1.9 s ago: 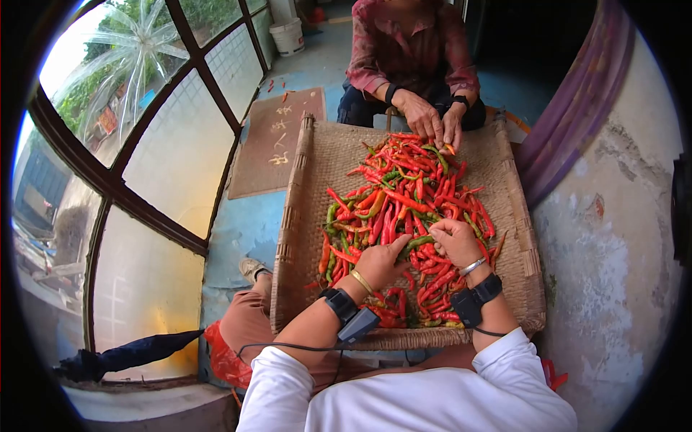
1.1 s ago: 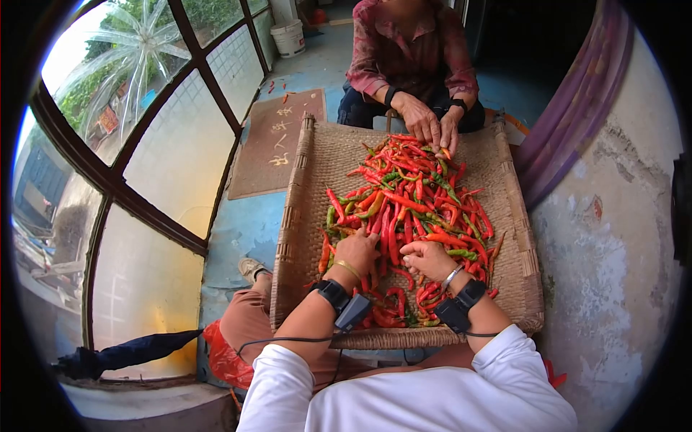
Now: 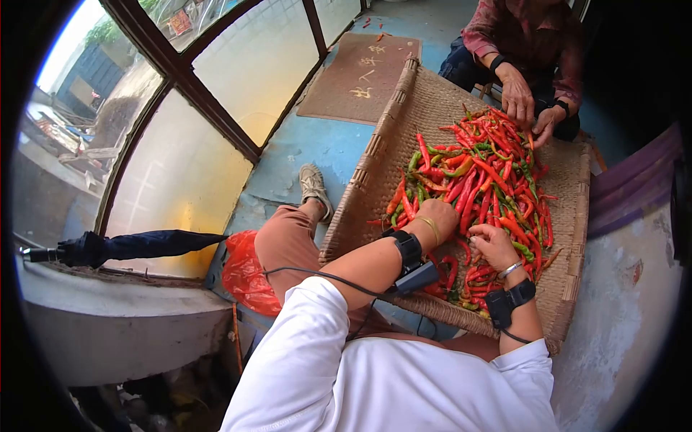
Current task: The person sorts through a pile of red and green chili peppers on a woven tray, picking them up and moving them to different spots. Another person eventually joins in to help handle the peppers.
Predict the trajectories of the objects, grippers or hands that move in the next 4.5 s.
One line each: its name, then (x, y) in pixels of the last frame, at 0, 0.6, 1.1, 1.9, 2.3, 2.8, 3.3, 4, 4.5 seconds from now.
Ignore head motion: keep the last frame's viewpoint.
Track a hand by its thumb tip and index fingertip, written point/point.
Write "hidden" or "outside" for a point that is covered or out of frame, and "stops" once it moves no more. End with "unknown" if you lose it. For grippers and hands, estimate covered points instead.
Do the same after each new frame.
slender red chili pepper: hidden hidden hidden hidden hidden hidden hidden (492, 224) (505, 213)
left hand: (445, 224)/(443, 221) (447, 224)/(445, 223) (448, 224)/(446, 224) (483, 241)/(499, 208) (479, 234)/(482, 220) (463, 229)/(467, 222) (461, 229)/(469, 221) (484, 225)/(487, 214) (478, 225)/(479, 213)
right hand: (474, 239)/(470, 232) (470, 244)/(468, 236) (466, 249)/(467, 237) (488, 222)/(486, 222) (560, 207)/(557, 200) (475, 247)/(480, 233) (468, 249)/(473, 239) (491, 230)/(487, 227) (531, 212)/(528, 211)

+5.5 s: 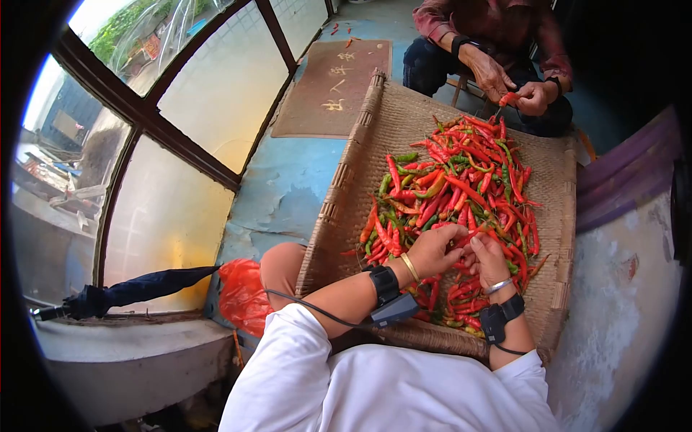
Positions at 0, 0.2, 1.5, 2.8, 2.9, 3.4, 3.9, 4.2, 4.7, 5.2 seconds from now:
long orange chili pepper: hidden (490, 227) (485, 241) (502, 241) (500, 242) (513, 241) (477, 184) (476, 190) (448, 179) (468, 156)
small orange-red chili pepper: hidden hidden hidden (477, 250) (475, 252) (497, 252) (500, 243) (490, 250) (472, 261) (454, 273)
left hand: (461, 250)/(464, 234) (462, 254)/(469, 239) (446, 254)/(457, 236) (465, 257)/(470, 237) (465, 252)/(469, 236) (466, 228)/(471, 215) (459, 213)/(464, 219) (457, 215)/(465, 223) (436, 200)/(440, 208) (458, 207)/(461, 204)
right hand: (474, 237)/(469, 239) (483, 234)/(475, 237) (471, 254)/(480, 231) (485, 231)/(473, 236) (483, 232)/(471, 237) (504, 230)/(489, 235) (506, 227)/(495, 224) (475, 250)/(469, 235) (447, 293)/(452, 286) (460, 260)/(460, 265)

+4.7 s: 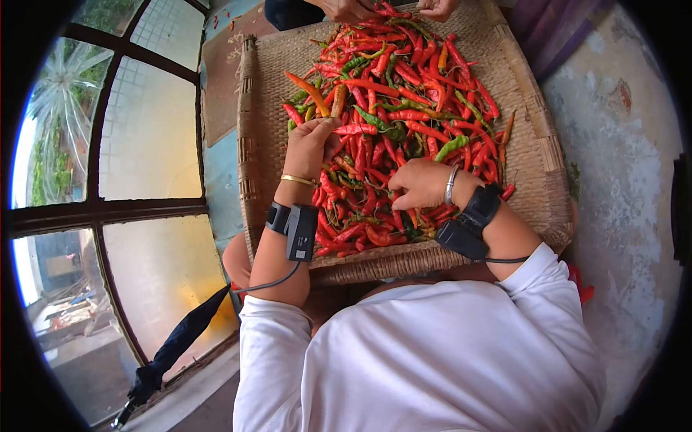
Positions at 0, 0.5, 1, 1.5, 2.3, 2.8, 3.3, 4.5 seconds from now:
long orange chili pepper: (309, 93) (302, 58) (298, 72) (298, 72) (298, 72) (298, 72) hidden hidden
small orange-red chili pepper: (404, 161) (389, 183) (423, 138) (412, 141) hidden hidden hidden hidden
wrinkled green chili pepper: (370, 118) (370, 118) (370, 118) (370, 118) (376, 127) (378, 120) (383, 100) (383, 100)
left hand: (324, 119)/(335, 124) (341, 114)/(354, 107) (351, 129)/(358, 128) (396, 163)/(399, 154) (371, 149)/(372, 137) (393, 154)/(394, 149) (354, 136)/(339, 109) (373, 148)/(370, 143)
right hand: (398, 207)/(404, 196) (386, 166)/(395, 170) (409, 115)/(400, 123) (422, 106)/(401, 116) (395, 150)/(398, 133) (388, 132)/(388, 140) (387, 148)/(387, 132) (388, 136)/(385, 132)

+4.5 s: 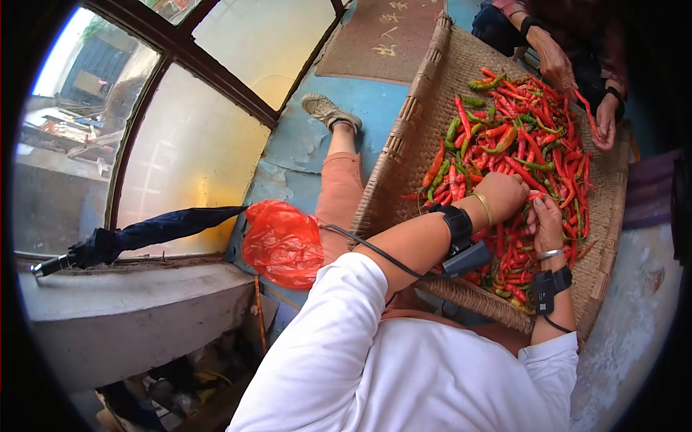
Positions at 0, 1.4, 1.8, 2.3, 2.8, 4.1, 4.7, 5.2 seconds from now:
left hand: (520, 199)/(517, 193) (509, 200)/(508, 189) (507, 202)/(508, 196) (538, 192)/(545, 166) (518, 193)/(519, 182) (532, 199)/(527, 210) (525, 204)/(521, 205) (510, 225)/(516, 217)
right hand: (534, 199)/(529, 193) (527, 211)/(527, 198) (517, 228)/(525, 210) (536, 216)/(539, 225) (577, 206)/(569, 217) (531, 213)/(530, 216) (592, 199)/(582, 191) (521, 243)/(521, 233)

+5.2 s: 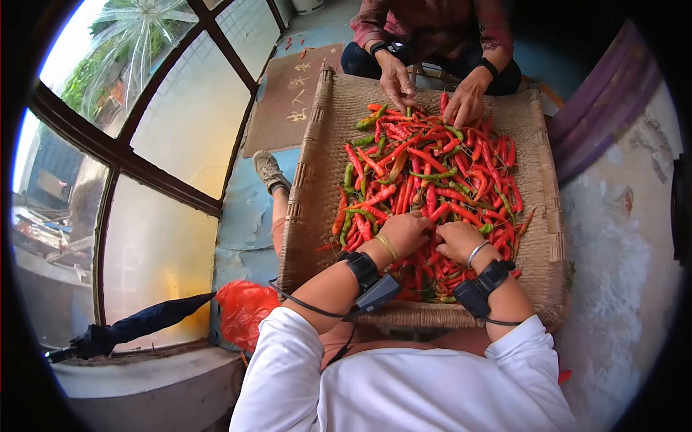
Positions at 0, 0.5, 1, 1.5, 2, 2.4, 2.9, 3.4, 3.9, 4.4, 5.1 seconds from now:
red chili pepper: (437, 214) (442, 210) (492, 168) hidden hidden hidden hidden hidden hidden hidden hidden
left hand: (425, 237)/(429, 228) (437, 221)/(436, 219) (416, 198)/(416, 193) (430, 233)/(426, 215) (431, 222)/(430, 214) (414, 186)/(413, 179) (423, 244)/(435, 241) (408, 174)/(409, 170) (421, 224)/(415, 219) (416, 198)/(415, 185) (422, 213)/(434, 195)
right hand: (443, 248)/(442, 239) (445, 229)/(447, 221) (492, 180)/(488, 173) (461, 205)/(459, 199) (447, 221)/(443, 204) (451, 222)/(457, 222) (469, 188)/(461, 184) (466, 190)/(459, 187) (447, 207)/(444, 203) (446, 210)/(445, 205) (433, 224)/(437, 234)

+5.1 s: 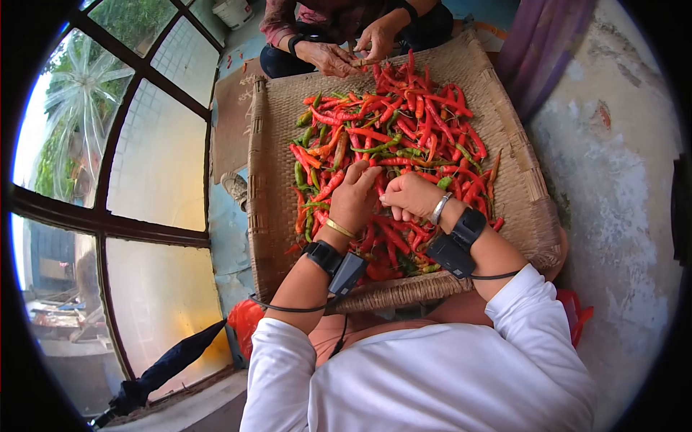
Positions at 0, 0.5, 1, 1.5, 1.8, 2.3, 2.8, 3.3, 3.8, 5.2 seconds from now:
long curved red chili pepper: (381, 189) (338, 161) (337, 143) (368, 148) (342, 116) hidden hidden hidden hidden hidden
curled red chili pepper: hidden hidden hidden hidden hidden hidden (395, 200) (392, 198) (340, 87) hidden
left hand: (372, 190)/(377, 168) (350, 163)/(351, 157) (347, 147)/(351, 147) (373, 140)/(376, 146) (348, 106)/(351, 112) (372, 158)/(368, 147) (395, 209)/(392, 206) (401, 200)/(406, 205) (358, 130)/(356, 124) (373, 190)/(374, 174)
right hand: (384, 198)/(392, 206) (414, 148)/(409, 161) (401, 163)/(400, 171) (371, 223)/(368, 214) (383, 242)/(396, 246) (378, 182)/(383, 209) (387, 178)/(384, 194) (385, 179)/(377, 191) (406, 172)/(411, 174) (412, 147)/(414, 150)

